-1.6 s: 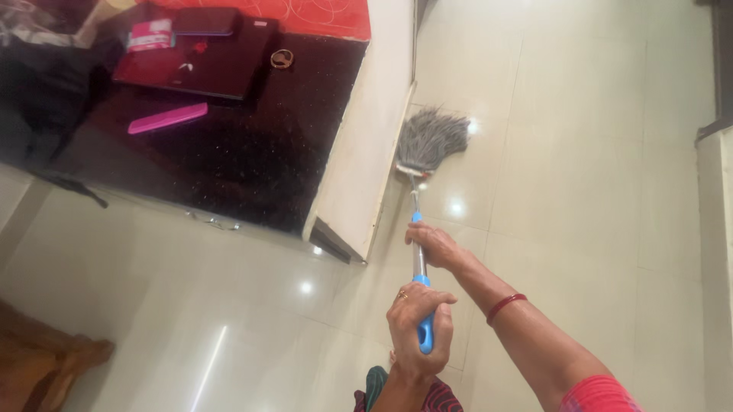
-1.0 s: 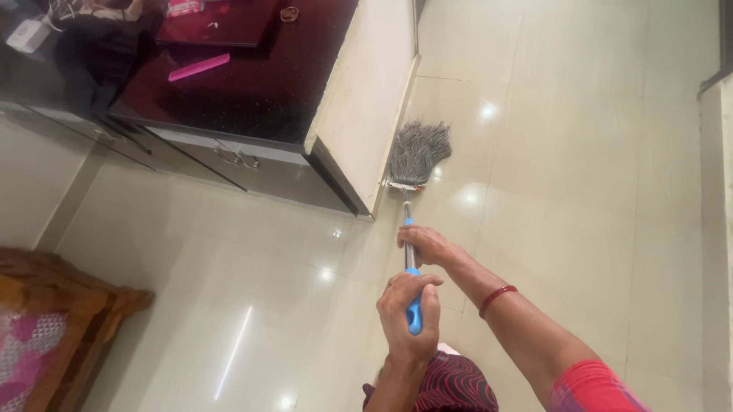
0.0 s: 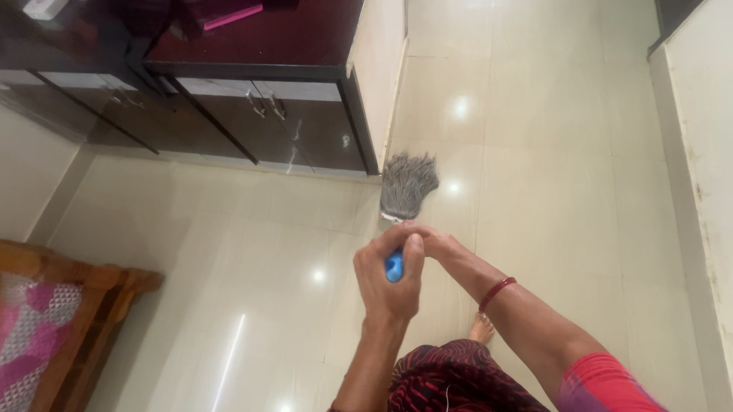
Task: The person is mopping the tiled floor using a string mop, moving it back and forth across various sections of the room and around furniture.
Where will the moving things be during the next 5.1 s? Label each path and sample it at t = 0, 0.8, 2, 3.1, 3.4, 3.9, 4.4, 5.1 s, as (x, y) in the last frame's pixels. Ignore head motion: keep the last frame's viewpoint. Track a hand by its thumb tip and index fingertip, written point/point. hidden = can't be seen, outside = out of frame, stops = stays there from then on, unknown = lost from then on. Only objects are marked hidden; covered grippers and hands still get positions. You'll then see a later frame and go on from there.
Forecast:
grey string mop with blue and steel handle: (397, 213) (446, 121) (689, 145) (438, 65) (420, 71) (522, 80) (689, 154) outside
left hand: (412, 239)/(423, 233) (555, 163)/(548, 158) (593, 171)/(627, 169) (388, 134)/(405, 114) (361, 130)/(372, 104) (456, 160)/(465, 140) (564, 216)/(574, 207) (634, 313)/(649, 301)
right hand: (388, 248)/(386, 239) (449, 174)/(441, 167) (597, 197)/(596, 191) (414, 146)/(406, 142) (388, 157)/(394, 152) (458, 170)/(465, 169) (566, 227)/(569, 224) (598, 293)/(606, 292)

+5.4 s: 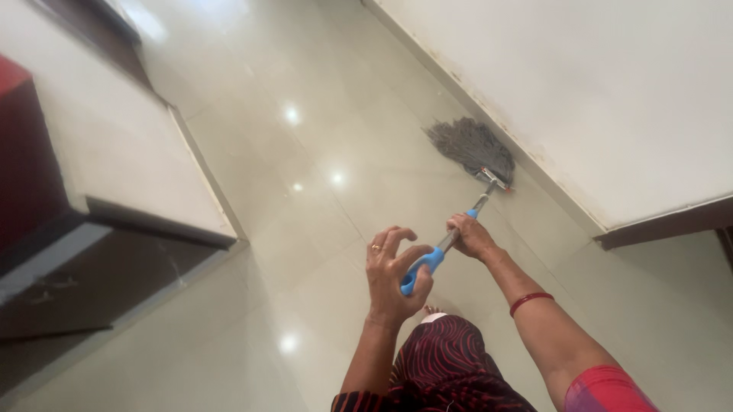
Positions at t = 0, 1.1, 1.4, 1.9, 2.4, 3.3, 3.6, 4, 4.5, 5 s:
grey string mop with blue and steel handle: (494, 179) (585, 245) (596, 291) (410, 230) (241, 270) (420, 256) (515, 293) (497, 311) (276, 359) outside
left hand: (424, 271)/(429, 252) (462, 284)/(463, 260) (427, 285)/(452, 275) (266, 313)/(281, 305) outside (326, 397)/(334, 384) (380, 372)/(397, 348) (386, 383)/(403, 372) outside outside
right hand: (454, 238)/(453, 232) (490, 267)/(493, 262) (498, 291)/(497, 280) (369, 261)/(370, 260) (263, 339)/(241, 321) (375, 301)/(384, 298) (443, 306)/(440, 299) (440, 305)/(436, 308) (275, 384)/(276, 384) outside

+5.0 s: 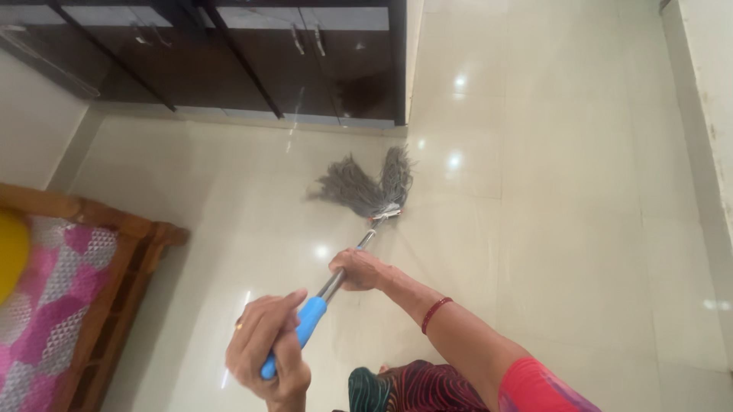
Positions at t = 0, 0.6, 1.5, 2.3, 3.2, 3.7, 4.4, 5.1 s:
grey string mop with blue and steel handle: (385, 212) (516, 117) (678, 192) (375, 194) (591, 231) outside (577, 253) (231, 169)
left hand: (287, 324)/(296, 290) (489, 207)/(502, 191) (596, 206)/(620, 209) (316, 278)/(324, 254) (518, 277)/(524, 263) (677, 281)/(699, 278) (504, 257)/(519, 252) (191, 294)/(195, 270)
right hand: (343, 281)/(342, 277) (460, 184)/(466, 184) (572, 221)/(582, 224) (336, 256)/(338, 252) (491, 261)/(498, 257) (614, 284)/(624, 281) (509, 247)/(515, 245) (253, 251)/(244, 252)

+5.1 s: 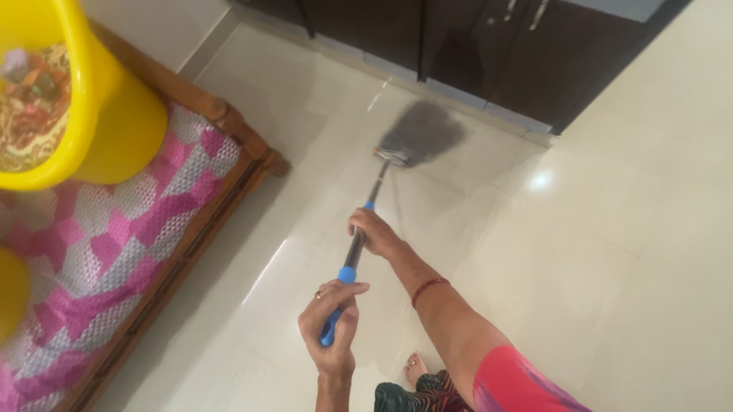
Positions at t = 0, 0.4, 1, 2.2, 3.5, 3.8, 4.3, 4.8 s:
grey string mop with blue and steel handle: (393, 156) (369, 170) (594, 251) outside (447, 309) (615, 364) outside outside
left hand: (355, 316)/(362, 287) (324, 320)/(333, 289) (510, 356)/(521, 336) outside outside outside outside outside
right hand: (359, 232)/(354, 233) (343, 252)/(344, 245) (470, 275)/(480, 262) (610, 342)/(626, 352) (361, 348)/(365, 347) (474, 354)/(482, 351) outside outside

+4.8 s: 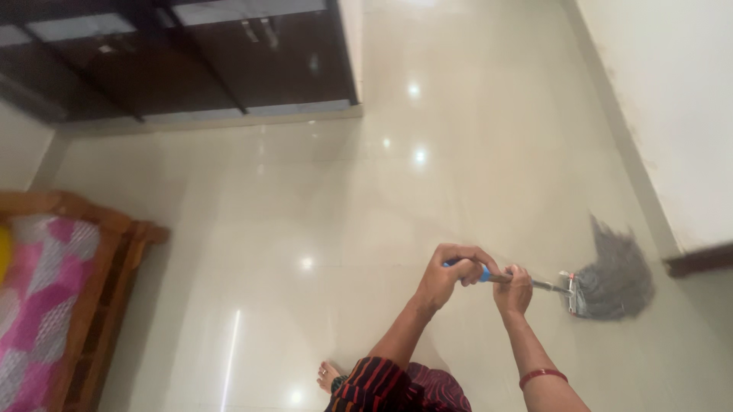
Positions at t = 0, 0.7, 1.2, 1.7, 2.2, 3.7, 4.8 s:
grey string mop with blue and steel handle: (574, 293) (261, 186) (95, 217) (113, 253) (288, 229) (413, 262) (181, 376)
left hand: (470, 272)/(492, 273) (180, 297)/(192, 287) (85, 325)/(92, 307) outside (166, 318)/(183, 300) (303, 379)/(323, 372) outside
right hand: (500, 272)/(505, 271) (275, 245)/(268, 243) (170, 289)/(146, 281) (132, 319)/(135, 315) (259, 285)/(263, 286) (384, 286)/(385, 280) outside

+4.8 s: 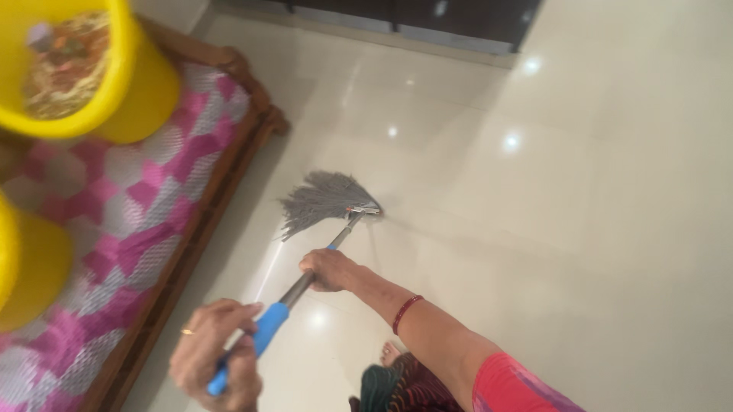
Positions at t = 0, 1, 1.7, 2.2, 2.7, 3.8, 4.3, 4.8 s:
grey string mop with blue and steel handle: (362, 211) outside outside (505, 227) (206, 304) (549, 306) (731, 389) outside
left hand: (241, 341)/(249, 303) outside (726, 363)/outside (416, 376)/(431, 354) outside outside/(453, 399) outside outside
right hand: (311, 284)/(316, 279) (729, 335)/outside (647, 338)/(673, 344) (437, 270)/(445, 266) (250, 370)/(242, 366) (468, 316)/(469, 307) (601, 331)/(614, 308) (615, 310)/(618, 300)

